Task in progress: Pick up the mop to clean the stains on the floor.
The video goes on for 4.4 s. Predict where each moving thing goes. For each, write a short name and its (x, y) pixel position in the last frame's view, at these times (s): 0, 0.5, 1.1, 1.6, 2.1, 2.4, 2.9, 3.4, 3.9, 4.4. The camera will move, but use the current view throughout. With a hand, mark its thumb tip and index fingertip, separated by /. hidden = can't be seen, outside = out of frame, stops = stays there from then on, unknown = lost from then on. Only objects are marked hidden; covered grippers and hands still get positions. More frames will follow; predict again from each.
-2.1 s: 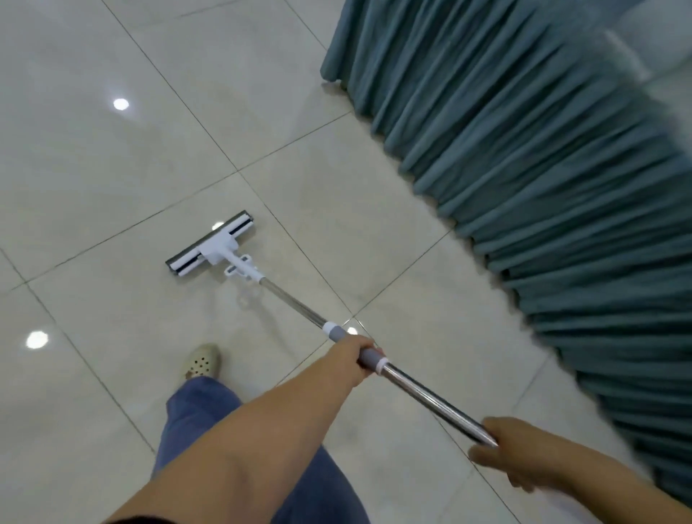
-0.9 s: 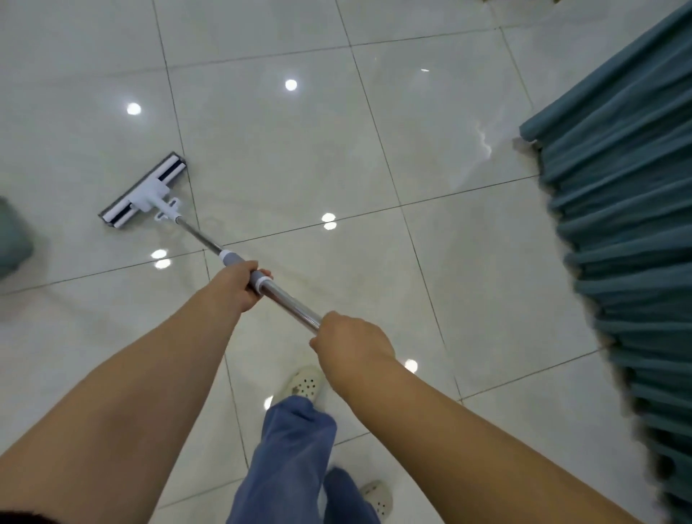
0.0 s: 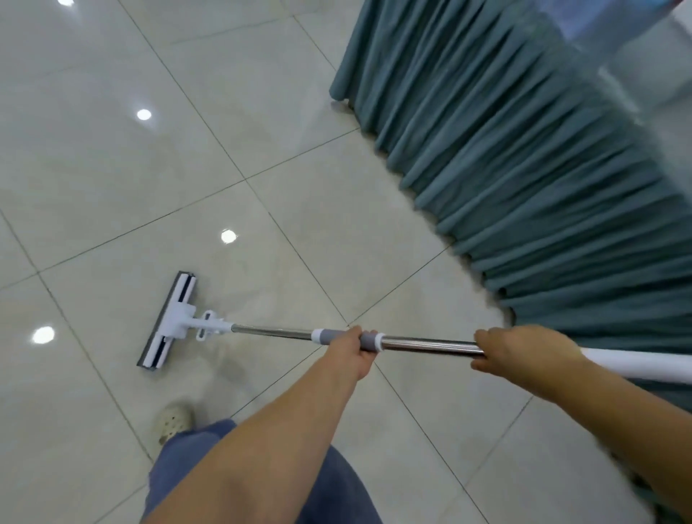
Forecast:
white sponge mop with metal handle: (337, 338) (152, 337) outside (146, 357) (371, 315) (302, 349) outside outside (311, 422) (512, 324)
left hand: (366, 328)/(363, 331) (188, 315)/(199, 318) outside (166, 343)/(164, 346) (395, 286)/(391, 298) (326, 310)/(324, 321) outside outside (322, 389)/(315, 391) (522, 307)/(517, 310)
right hand: (465, 355)/(477, 343) (260, 323)/(278, 307) outside (250, 326)/(254, 315) (491, 281)/(501, 266) (414, 298)/(429, 281) outside/(106, 487) outside (403, 365)/(402, 349) (632, 315)/(645, 309)

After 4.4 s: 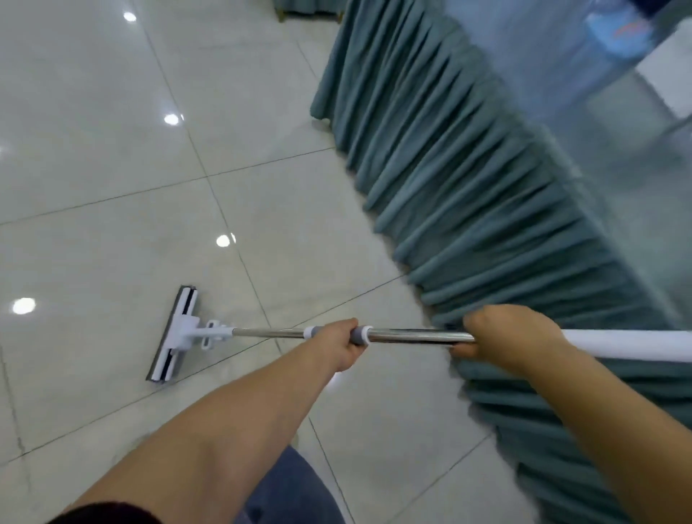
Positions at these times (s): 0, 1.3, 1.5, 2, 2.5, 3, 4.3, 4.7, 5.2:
white sponge mop with metal handle: (335, 335) (134, 206) (151, 224) (260, 382) outside outside outside hidden hidden
left hand: (363, 321)/(360, 324) (168, 223)/(169, 228) (182, 240)/(181, 249) (287, 375)/(286, 379) (352, 511)/(343, 510) outside outside outside unknown
right hand: (451, 340)/(470, 337) (207, 262)/(212, 253) (225, 281)/(229, 272) (354, 458)/(357, 441) outside outside outside unknown

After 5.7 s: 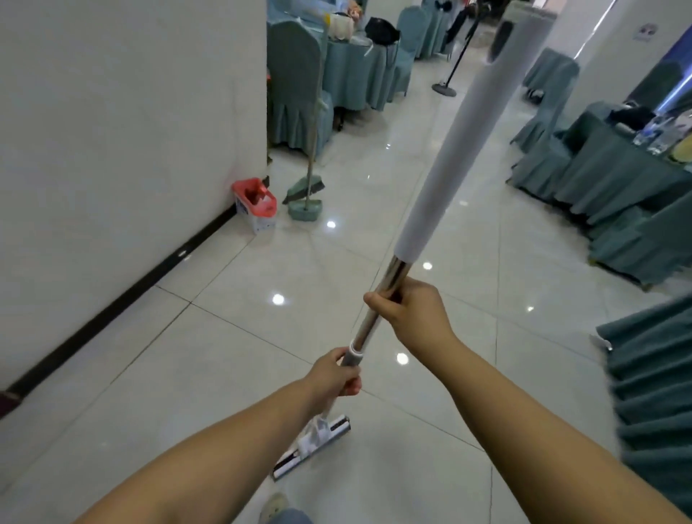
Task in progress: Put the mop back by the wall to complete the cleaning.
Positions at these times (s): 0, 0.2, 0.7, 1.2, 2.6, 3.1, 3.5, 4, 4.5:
white sponge mop with metal handle: (355, 354) (313, 321) (204, 246) (84, 180) outside outside stops
left hand: (357, 370)/(356, 354) (316, 334)/(315, 319) (208, 254)/(205, 243) (93, 185)/(89, 176) outside (105, 167)/(104, 157) (214, 137)/(215, 129) (243, 102)/(244, 96) (258, 94)/(257, 90)
right hand: (365, 292)/(376, 303) (301, 236)/(316, 248) (156, 152)/(177, 158) (11, 71)/(42, 81) (16, 125)/(23, 133) (166, 142)/(171, 149) (279, 127)/(278, 131) (303, 90)/(304, 97) (316, 96)/(320, 97)

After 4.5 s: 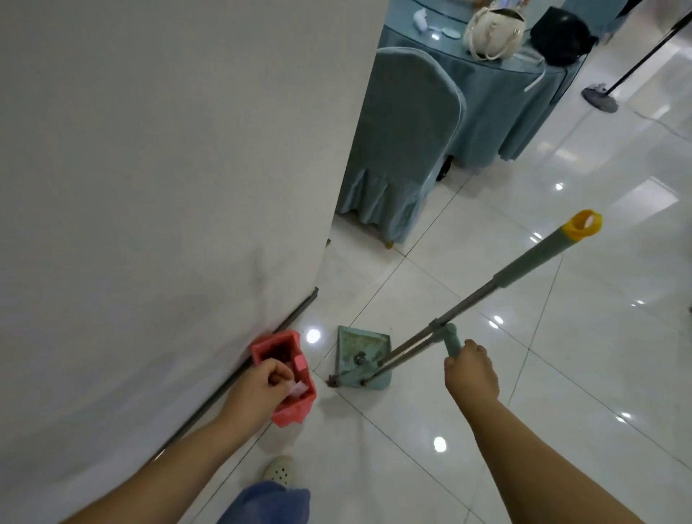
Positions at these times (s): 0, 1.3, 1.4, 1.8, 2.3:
green broom and dustpan set: (416, 340) (304, 460) (278, 472) (161, 508) outside
left hand: (295, 388)/(294, 382) outside outside outside outside
right hand: (450, 359)/(460, 351) outside outside outside outside

